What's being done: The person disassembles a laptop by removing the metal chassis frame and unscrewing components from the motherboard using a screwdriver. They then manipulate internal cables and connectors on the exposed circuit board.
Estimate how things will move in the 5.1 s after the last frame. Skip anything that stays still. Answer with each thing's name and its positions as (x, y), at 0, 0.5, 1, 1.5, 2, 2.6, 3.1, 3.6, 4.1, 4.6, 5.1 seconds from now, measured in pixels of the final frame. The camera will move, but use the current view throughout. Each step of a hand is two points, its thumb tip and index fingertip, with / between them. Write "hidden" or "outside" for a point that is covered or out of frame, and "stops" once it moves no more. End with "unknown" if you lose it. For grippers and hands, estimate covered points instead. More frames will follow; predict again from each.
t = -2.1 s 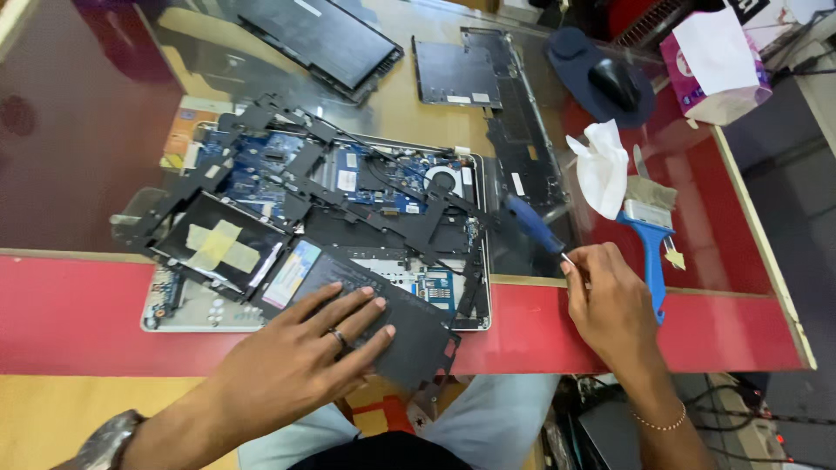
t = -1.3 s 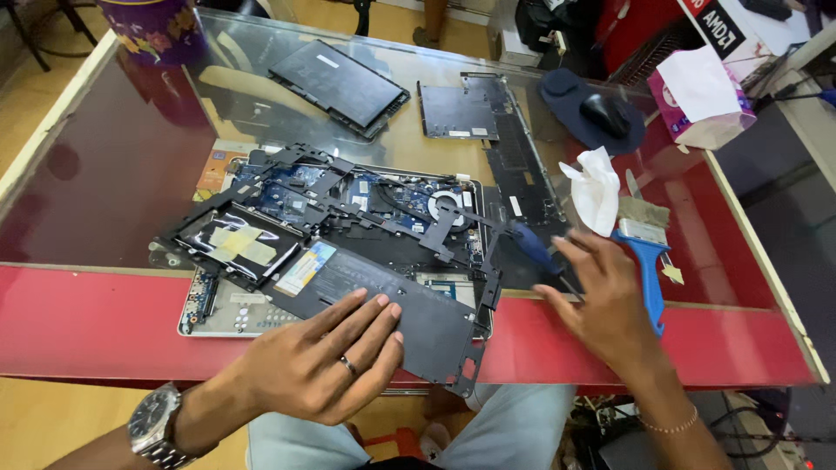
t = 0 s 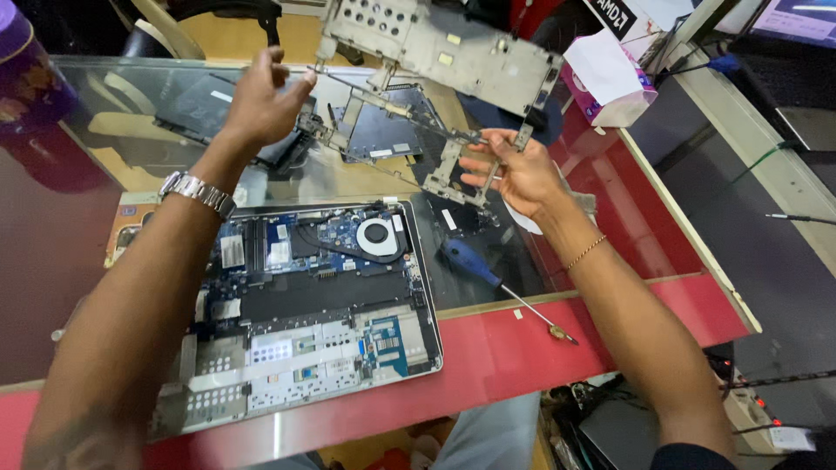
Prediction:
laptop chassis frame, black and silver: (425, 91) (420, 122) (405, 123) (388, 130) (360, 116) (355, 118) stops
left hand: (314, 75)/(285, 54) (328, 117)/(313, 87) (322, 120)/(306, 87) (302, 147)/(283, 106) (292, 151)/(276, 121) (288, 169)/(271, 142) (288, 163)/(275, 143) stops
right hand: (492, 137)/(483, 137) (490, 148)/(499, 151) (476, 155)/(496, 165) (466, 150)/(498, 162) (447, 141)/(483, 150) (474, 170)/(465, 164) (440, 188)/(427, 165) (403, 170)/(385, 160) (442, 167)/(423, 153) (437, 172)/(420, 160) (434, 163)/(415, 150)

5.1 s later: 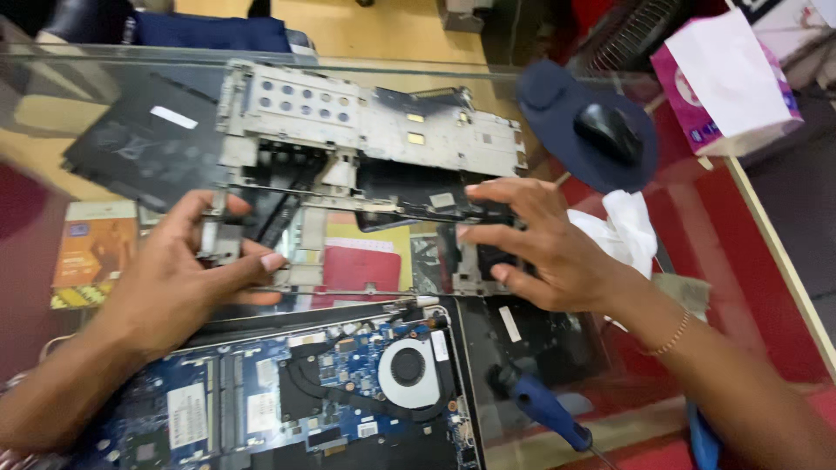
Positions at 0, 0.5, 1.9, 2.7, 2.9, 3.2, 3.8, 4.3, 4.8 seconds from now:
laptop chassis frame, black and silver: (366, 183) (381, 176) (395, 295) (377, 342) (384, 309) (361, 321) outside outside outside
left hand: (274, 260)/(254, 216) (277, 260)/(246, 219) (67, 291)/(132, 275) (30, 357)/(203, 311) (124, 364)/(172, 306) outside unknown
right hand: (494, 266)/(465, 238) (519, 160)/(533, 110) (609, 322)/(591, 296) (572, 334)/(564, 295) (575, 335)/(563, 296) (571, 347)/(554, 303) (507, 366)/(473, 364) (576, 416)/outside outside

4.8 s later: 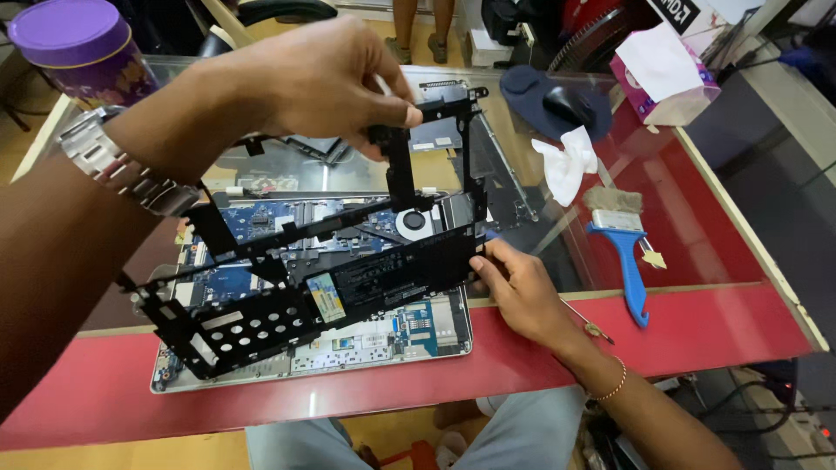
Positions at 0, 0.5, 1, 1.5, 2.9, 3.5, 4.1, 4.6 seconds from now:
laptop chassis frame, black and silver: (327, 235) (326, 244) (333, 240) (309, 240) (322, 271) (317, 262) (309, 271) (307, 271)
left hand: (423, 121)/(409, 137) (413, 165)/(399, 178) (413, 160)/(401, 182) (388, 140)/(368, 154) (412, 175)/(394, 170) (400, 153)/(381, 159) (398, 155)/(379, 189) (426, 138)/(382, 172)
right hand: (475, 261)/(481, 276) (474, 265)/(490, 282) (485, 250)/(497, 229) (402, 179)/(400, 172) (399, 209)/(425, 214) (405, 197)/(411, 197) (400, 201)/(425, 208) (411, 200)/(416, 200)

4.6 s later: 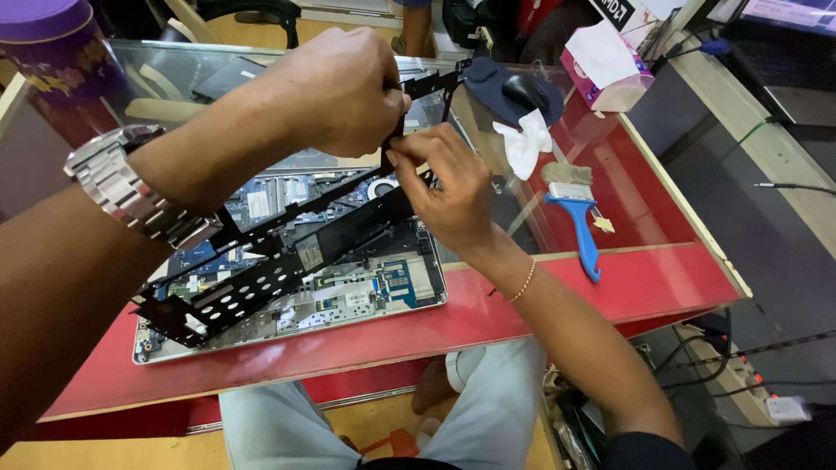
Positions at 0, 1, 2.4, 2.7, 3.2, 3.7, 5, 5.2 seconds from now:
laptop chassis frame, black and silver: (298, 215) (302, 215) (304, 213) (302, 208) (300, 208) (304, 208) (307, 199) (309, 197)
blue-handled screwdriver: (499, 240) (499, 240) (499, 240) (499, 240) (499, 240) (499, 240) (572, 238) (506, 230)
left hand: (404, 93)/(366, 124) (401, 111)/(383, 118) (392, 117)/(365, 119) (386, 107)/(352, 114) (400, 98)/(361, 111) (403, 99)/(365, 126) (390, 111)/(371, 112) (391, 108)/(372, 111)
right hand: (393, 147)/(398, 145) (401, 157)/(406, 148) (391, 149)/(401, 151) (389, 135)/(402, 144) (390, 143)/(393, 141) (390, 145)/(392, 145) (565, 246)/(581, 229) (497, 243)/(518, 228)

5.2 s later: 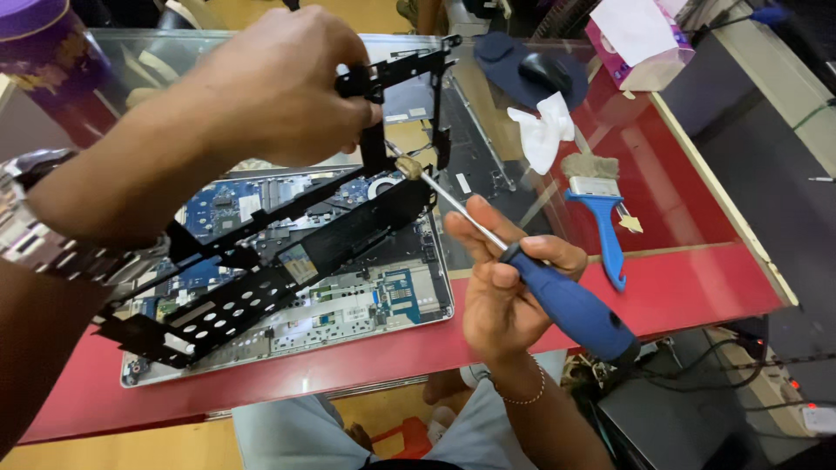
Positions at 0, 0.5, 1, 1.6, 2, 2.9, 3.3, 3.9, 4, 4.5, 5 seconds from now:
laptop chassis frame, black and silver: (287, 215) (280, 223) (282, 222) (279, 221) (275, 217) (262, 222) (260, 223) (261, 223) (264, 224) stops
blue-handled screwdriver: (515, 256) (493, 257) (478, 272) (482, 243) (489, 237) (489, 229) (502, 227) (490, 230) (504, 227) (483, 234) (503, 226)
left hand: (378, 108)/(357, 111) (377, 110)/(355, 111) (372, 109)/(360, 110) (371, 106)/(355, 108) (354, 104)/(351, 109) (333, 107)/(340, 99) (324, 112)/(330, 106) (330, 113)/(330, 106) (330, 110)/(335, 110) (341, 107)/(341, 108) (345, 103)/(344, 113)
right hand: (505, 267)/(530, 249) (487, 267)/(512, 247) (469, 284)/(495, 263) (458, 252)/(509, 210) (528, 310)/(653, 377) (535, 303)/(659, 351) (555, 296)/(691, 359) (528, 302)/(677, 350) (546, 300)/(690, 352) (538, 287)/(647, 332) (552, 287)/(684, 331)

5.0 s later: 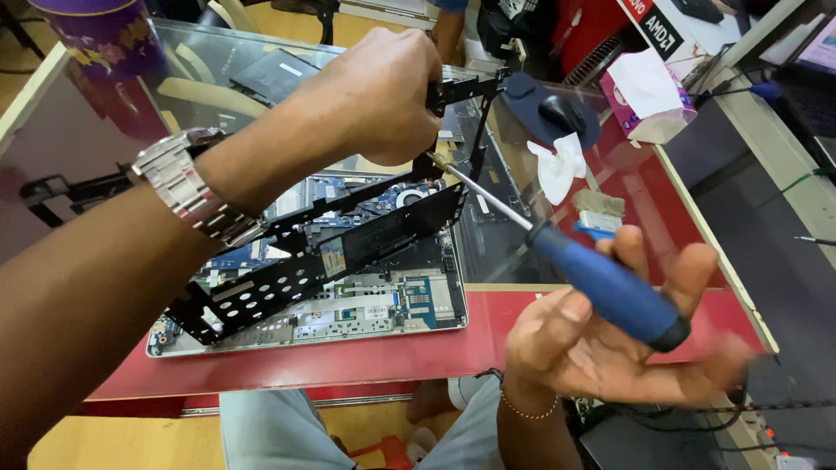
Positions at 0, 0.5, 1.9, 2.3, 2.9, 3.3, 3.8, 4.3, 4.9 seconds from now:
blue-handled screwdriver: (546, 240) (551, 240) (552, 236) (544, 243) (545, 240) (543, 237) (537, 235) (607, 276) (597, 265)
left hand: (409, 116)/(407, 125) (419, 118)/(406, 120) (417, 117)/(406, 118) (418, 117)/(408, 121) (416, 113)/(405, 116) (414, 114)/(410, 122) (416, 114)/(404, 115) (420, 116)/(405, 119) (404, 136)/(391, 116)
right hand: (586, 300)/(711, 344) (575, 283)/(720, 322) (587, 297)/(725, 336) (575, 303)/(704, 348) (580, 295)/(706, 345) (575, 300)/(719, 334) (566, 284)/(698, 319) (659, 304)/(796, 327) (624, 219)/(679, 192)

